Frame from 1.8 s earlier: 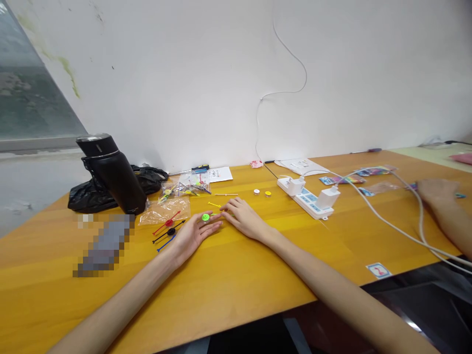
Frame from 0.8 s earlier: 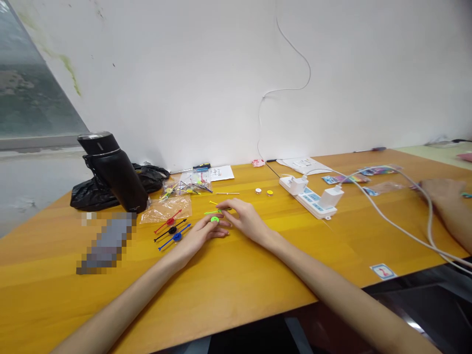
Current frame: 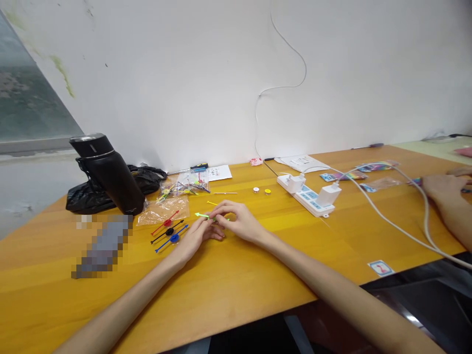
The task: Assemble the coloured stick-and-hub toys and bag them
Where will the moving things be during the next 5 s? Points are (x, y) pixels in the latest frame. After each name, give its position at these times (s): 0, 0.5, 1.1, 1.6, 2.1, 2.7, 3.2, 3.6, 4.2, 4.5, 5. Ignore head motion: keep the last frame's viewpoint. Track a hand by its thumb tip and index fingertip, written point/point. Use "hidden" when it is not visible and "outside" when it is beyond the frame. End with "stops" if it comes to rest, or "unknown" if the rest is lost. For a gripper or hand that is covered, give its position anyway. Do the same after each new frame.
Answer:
green round hub: (206, 217) (212, 219) (211, 216) (204, 207) (209, 209) (208, 201) (182, 200) (168, 205) (167, 209) (166, 211) (165, 215)
green stick: (207, 216) (211, 218) (211, 217) (204, 207) (209, 210) (208, 201) (182, 200) (168, 205) (175, 210) (171, 212) (163, 216)
left hand: (215, 219)/(218, 221) (217, 218)/(220, 222) (214, 217)/(220, 215) (206, 207)/(210, 207) (206, 210)/(212, 204) (202, 208)/(205, 199) (187, 198)/(190, 194) (171, 207)/(169, 211) (173, 209)/(171, 212) (177, 209)/(176, 209) (203, 223)/(210, 225)
right hand: (217, 217)/(209, 220) (217, 212)/(213, 212) (215, 210)/(211, 210) (217, 209)/(218, 217) (209, 228)/(213, 231) (212, 219)/(212, 222) (210, 232)/(210, 237) (211, 231)/(210, 237) (211, 231)/(211, 236) (211, 232)/(211, 237) (225, 213)/(220, 208)

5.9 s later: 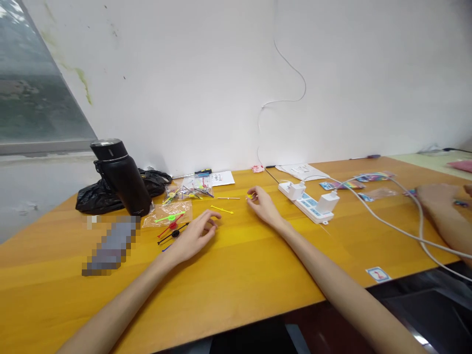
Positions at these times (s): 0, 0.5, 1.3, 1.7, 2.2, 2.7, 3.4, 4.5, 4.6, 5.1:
yellow round hub: (249, 197) (217, 224) (218, 223) (216, 221) (217, 220) (218, 218) stops
yellow stick: (222, 209) (222, 209) (224, 210) (229, 216) (231, 207) (225, 217) (222, 219) (217, 217) stops
right hand: (250, 199)/(249, 196) (221, 223)/(218, 219) (231, 217)/(223, 216) (232, 215)/(232, 216) (231, 210)/(230, 210) (223, 221)/(218, 218) (223, 221)/(221, 219) (219, 221)/(219, 219) stops

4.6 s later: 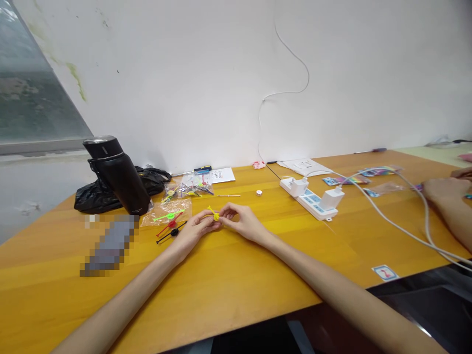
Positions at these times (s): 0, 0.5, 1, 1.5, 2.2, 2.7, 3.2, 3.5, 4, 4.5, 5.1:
yellow round hub: (216, 216) (217, 215) (218, 217) (218, 215) (221, 220) (212, 209) (214, 211) (217, 212) (217, 208) (202, 223) (181, 246)
yellow stick: (216, 215) (217, 214) (218, 216) (218, 216) (220, 222) (212, 211) (212, 210) (214, 214) (215, 206) (200, 223) (177, 249)
left hand: (217, 217)/(218, 217) (217, 216)/(218, 215) (218, 217)/(217, 219) (220, 218)/(217, 217) (222, 222)/(221, 224) (211, 211)/(208, 211) (214, 212)/(214, 214) (218, 216)/(217, 216) (216, 215)/(216, 214) (235, 253)/(243, 257) (233, 251)/(243, 257)
right hand: (219, 219)/(219, 217) (219, 217)/(220, 214) (220, 217)/(222, 214) (218, 220)/(221, 215) (217, 223)/(218, 224) (218, 222)/(216, 223) (223, 208)/(225, 214) (225, 205)/(228, 213) (228, 203)/(230, 211) (215, 219)/(217, 223) (193, 236)/(198, 239)

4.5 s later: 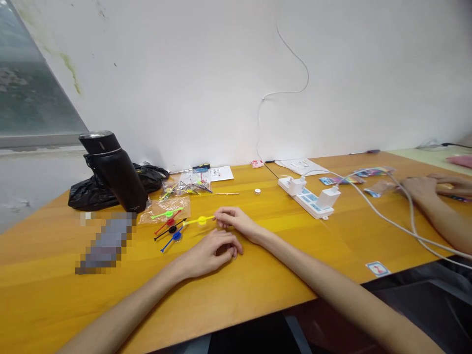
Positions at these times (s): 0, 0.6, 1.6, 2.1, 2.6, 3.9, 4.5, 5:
yellow round hub: (202, 220) (181, 242) (183, 239) stops
yellow stick: (201, 220) (177, 245) (179, 242) stops
white round hub: (257, 191) (257, 191) (217, 219) (219, 223) (215, 219) (211, 215) (206, 216) (207, 214)
white stick: (226, 193) (226, 193) (226, 193) (226, 193) (231, 195) (213, 208) (209, 212) (212, 208)
left hand: (234, 250)/(243, 254) (233, 248)/(243, 255) (224, 227)/(221, 212) (228, 230)/(228, 225) (224, 225)/(226, 219) (218, 216)/(219, 213) (215, 211)/(212, 217) (213, 214)/(212, 211)
right hand: (215, 216)/(217, 221) (192, 233)/(198, 237) (219, 220)/(215, 215) (234, 201)/(231, 193) (236, 199)/(232, 198) (220, 210)/(219, 216) (216, 217)/(220, 222) (217, 210)/(220, 223)

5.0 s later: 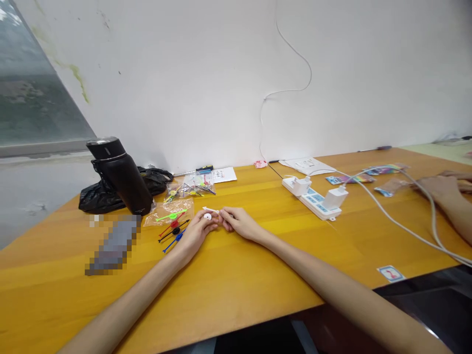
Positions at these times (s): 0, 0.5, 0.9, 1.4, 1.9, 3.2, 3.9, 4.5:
white round hub: (208, 216) (213, 215) (212, 214) (209, 212) (209, 213) (238, 177) (234, 190) (214, 206)
white stick: (213, 210) (210, 216) (211, 214) (208, 212) (208, 212) (238, 179) (235, 191) (214, 206)
left hand: (215, 217)/(214, 214) (218, 217)/(217, 212) (217, 215)/(218, 210) (213, 212)/(214, 208) (213, 212)/(216, 208) (221, 219)/(225, 219) (225, 230)/(232, 232) (233, 244)/(235, 247)
right hand: (219, 212)/(222, 225) (216, 215)/(220, 228) (216, 215)/(221, 229) (216, 215)/(219, 229) (216, 216)/(218, 231) (236, 190)/(231, 195) (228, 202)/(225, 203) (219, 218)/(213, 219)

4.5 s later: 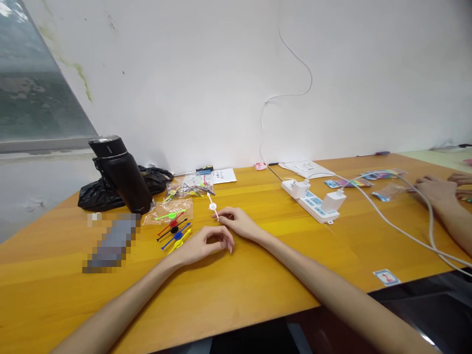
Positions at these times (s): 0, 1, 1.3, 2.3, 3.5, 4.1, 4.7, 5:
white round hub: (213, 206) (192, 238) (192, 238) (192, 231) stops
white stick: (213, 206) (192, 238) (192, 238) (190, 232) stops
empty clear plastic bag: (169, 210) (169, 210) (169, 210) (169, 210) (177, 204) (173, 201) (208, 208) (209, 209)
left hand: (231, 245)/(233, 248) (235, 269)/(248, 275) (236, 268)/(249, 275) (229, 246)/(233, 253) (159, 198)/(166, 195) (154, 194)/(169, 189) (185, 198)/(188, 193) (186, 200)/(188, 195)
right hand: (218, 219)/(212, 219) (210, 243)/(198, 249) (209, 242)/(199, 251) (257, 196)/(252, 198) (248, 203)/(244, 204) (248, 202)/(244, 204) (241, 191)/(235, 194) (232, 199)/(228, 199)

